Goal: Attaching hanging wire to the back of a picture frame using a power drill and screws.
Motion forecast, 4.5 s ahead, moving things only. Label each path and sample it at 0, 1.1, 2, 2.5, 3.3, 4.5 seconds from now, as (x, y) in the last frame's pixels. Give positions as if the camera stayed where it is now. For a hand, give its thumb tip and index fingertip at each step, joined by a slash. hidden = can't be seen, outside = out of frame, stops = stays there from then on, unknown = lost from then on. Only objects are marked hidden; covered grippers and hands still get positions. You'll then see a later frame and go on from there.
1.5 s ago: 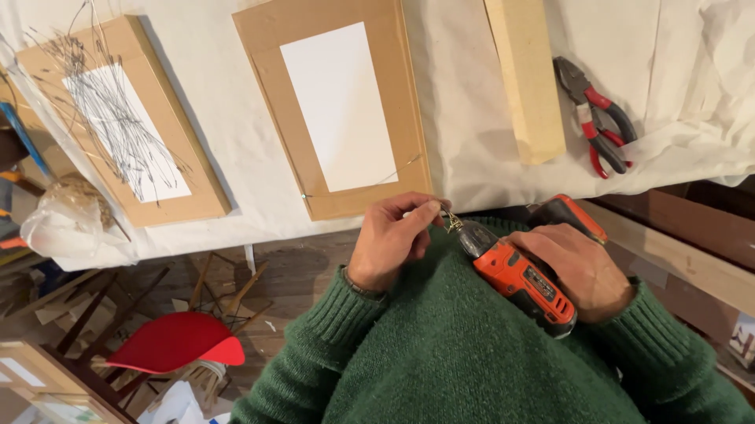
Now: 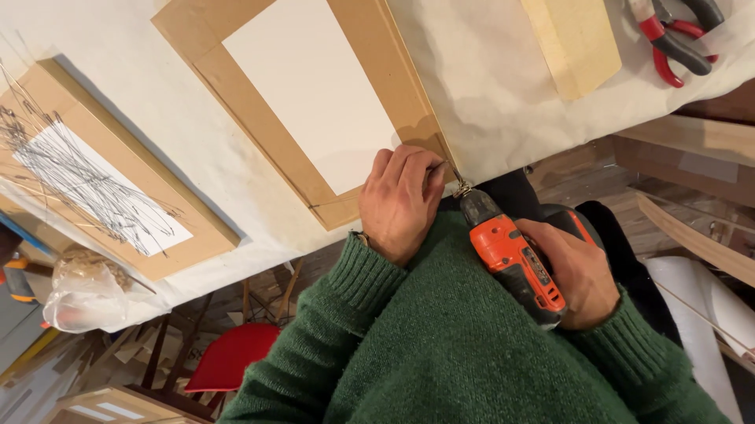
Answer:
orange and black cordless drill: (525, 261) (499, 257) (501, 255) (499, 256) (496, 245) (496, 239)
brown-backed picture frame with hanging wire: (309, 94) (322, 81) (329, 74) (326, 64) (308, 79) (314, 84)
left hand: (440, 171)/(435, 162) (448, 166)/(445, 156) (455, 163)/(450, 156) (447, 168)/(451, 149) (448, 197)/(430, 146) (451, 191)/(430, 137)
right hand: (517, 266)/(520, 222) (502, 268)/(508, 222) (503, 266)/(512, 221) (501, 266)/(509, 221) (498, 261)/(506, 214) (497, 256)/(505, 203)

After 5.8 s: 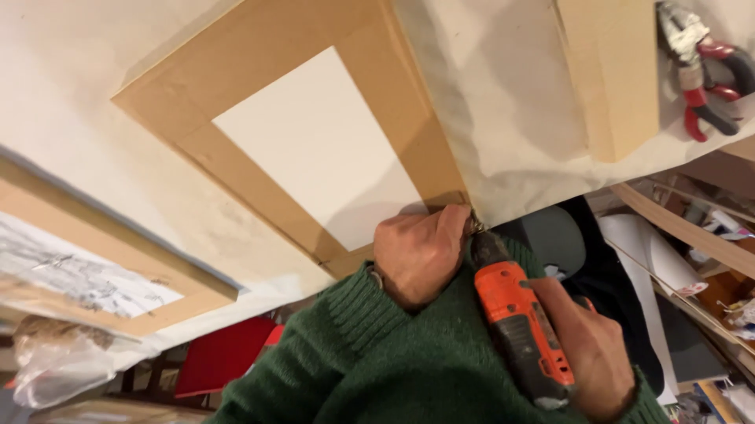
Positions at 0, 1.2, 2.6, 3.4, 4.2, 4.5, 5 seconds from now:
orange and black cordless drill: (523, 324) (530, 320) (639, 228) stops
brown-backed picture frame with hanging wire: (319, 147) (330, 150) (396, 138) (403, 155) (402, 143) (402, 143) (406, 154)
left hand: (459, 227)/(463, 217) (458, 225)/(454, 225) (380, 306)/(349, 278) (367, 313)/(335, 287) (364, 314)/(350, 301) (375, 297)/(322, 259) (311, 279)/(317, 243)
right hand: (524, 329)/(529, 291) (532, 322)/(539, 276) (498, 275)/(500, 244) (598, 287)/(620, 255) (514, 264)/(504, 231) (495, 250)/(505, 193) (509, 208)/(511, 163)

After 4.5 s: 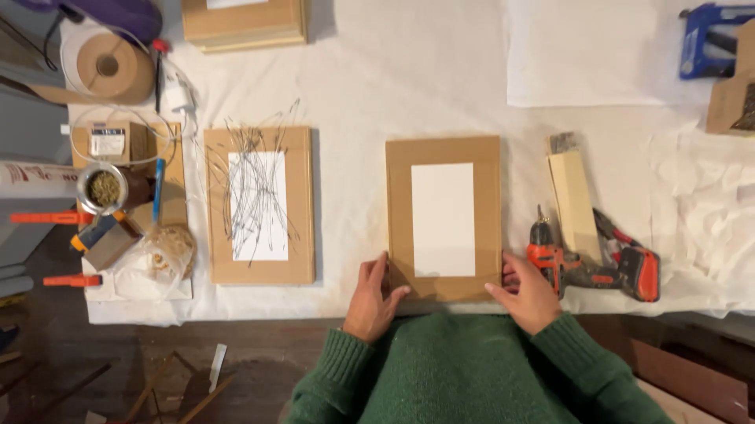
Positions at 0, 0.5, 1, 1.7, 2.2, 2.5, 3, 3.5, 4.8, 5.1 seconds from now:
brown-backed picture frame with hanging wire: (444, 219) (439, 235) (440, 177) (431, 70) (428, 50) stops
wooden picture frame with eye painting: (242, 12) (242, 12) (242, 12) (242, 12) (242, 12) (242, 12) (242, 12) outside (420, 232) (432, 236)
left hand: (406, 289)/(382, 251) (374, 254)/(381, 243) (395, 209)/(407, 206) (437, 92)/(446, 95) (408, 99)/(414, 114) (317, 135)/(328, 135) (189, 35)/(184, 38) (222, 71)/(222, 64) (370, 240)/(363, 206) (372, 235)/(369, 203)
right hand: (490, 286)/(500, 253) (498, 276)/(500, 256) (512, 158)/(501, 136) outside (464, 102)/(462, 101) (426, 177)/(424, 174) (292, 32)/(300, 19) (323, 15)/(324, 6) (514, 208)/(500, 190) (513, 222)/(502, 202)

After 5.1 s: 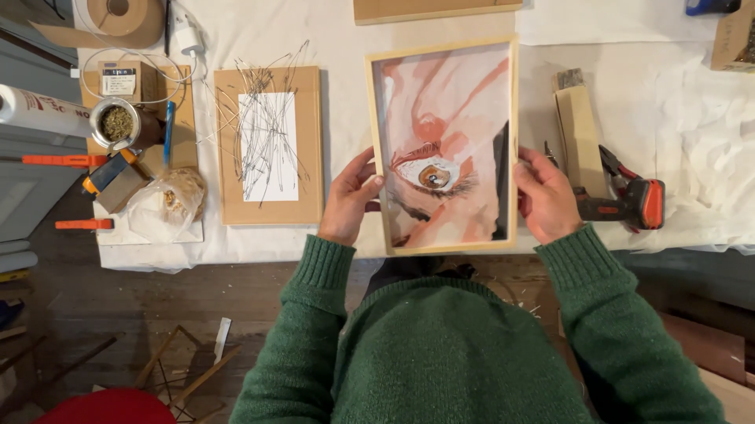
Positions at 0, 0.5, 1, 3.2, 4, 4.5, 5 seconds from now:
wooden picture frame with eye painting: (444, 147) (457, 183) (507, 175) (465, 166) (467, 194) (472, 190) (479, 187)
wooden sanding block with sandpaper: (579, 135) (579, 135) (579, 135) (581, 275) (488, 272) (506, 277) (511, 261)
left hand: (377, 179)/(374, 148) (455, 109)/(474, 102) (523, 165)/(506, 172) (463, 204)/(454, 170) (486, 150)/(495, 123) (483, 148)/(497, 121) (484, 143)/(504, 112)
right hand: (521, 166)/(510, 148) (570, 229)/(527, 203) (500, 270)/(510, 271) (594, 284)/(602, 257) (505, 285)/(518, 262) (524, 291)/(534, 271) (525, 286)/(544, 265)

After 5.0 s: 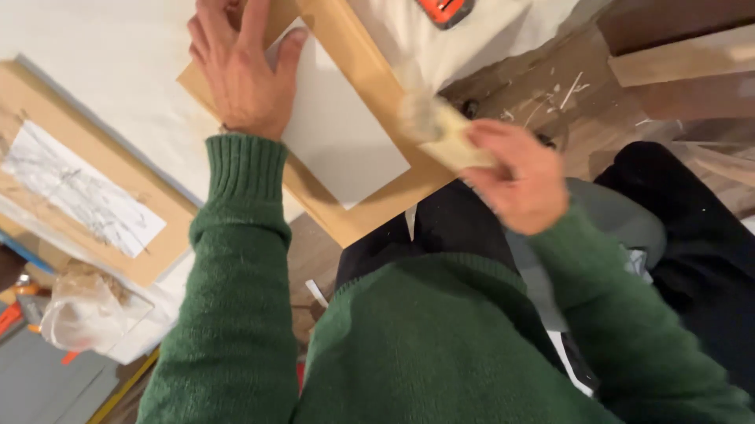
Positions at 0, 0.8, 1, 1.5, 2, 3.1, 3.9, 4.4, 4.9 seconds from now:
wooden picture frame with eye painting: (333, 112) (334, 117) (328, 118) (337, 123) (337, 122) (343, 136) (311, 153) (328, 161) (344, 136)
wooden sanding block with sandpaper: (454, 139) (433, 145) (501, 159) (522, 169) (507, 159) (458, 214) (399, 72) (512, 156) (429, 266)
left hand: (298, 48)/outside (300, 46)/outside (298, 48)/outside (303, 48)/outside (304, 51)/outside (275, 72)/(244, 48) (276, 224)/(226, 197) (281, 218)/(262, 169) (290, 206)/(284, 148)
right hand: (470, 175)/(474, 140) (456, 175)/(454, 138) (507, 185)/(509, 153) (527, 198)/(529, 166) (518, 189)/(519, 156) (468, 233)/(458, 187) (375, 83)/(365, 45) (519, 157)/(515, 99) (442, 266)/(450, 235)

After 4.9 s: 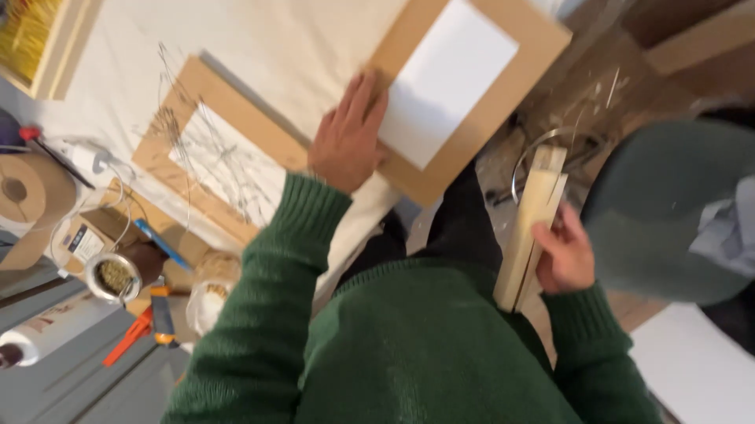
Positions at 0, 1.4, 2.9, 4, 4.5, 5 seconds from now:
wooden picture frame with eye painting: (448, 82) (446, 68) (473, 40) (485, 55) (447, 110) (447, 110)
wooden sanding block with sandpaper: (531, 226) (562, 116) (540, 143) (655, 182) (663, 226) (673, 284)
left hand: (383, 161)/(383, 98) (395, 142)/(405, 70) (416, 122)/(434, 44) (416, 145)/(428, 68) (395, 168)/(384, 107) (394, 158)/(383, 105)
right hand: (541, 227)/(548, 195) (536, 154)/(568, 124) (502, 152)/(541, 123) (629, 220)/(658, 201) (551, 138)/(598, 71) (406, 324)/(399, 300)

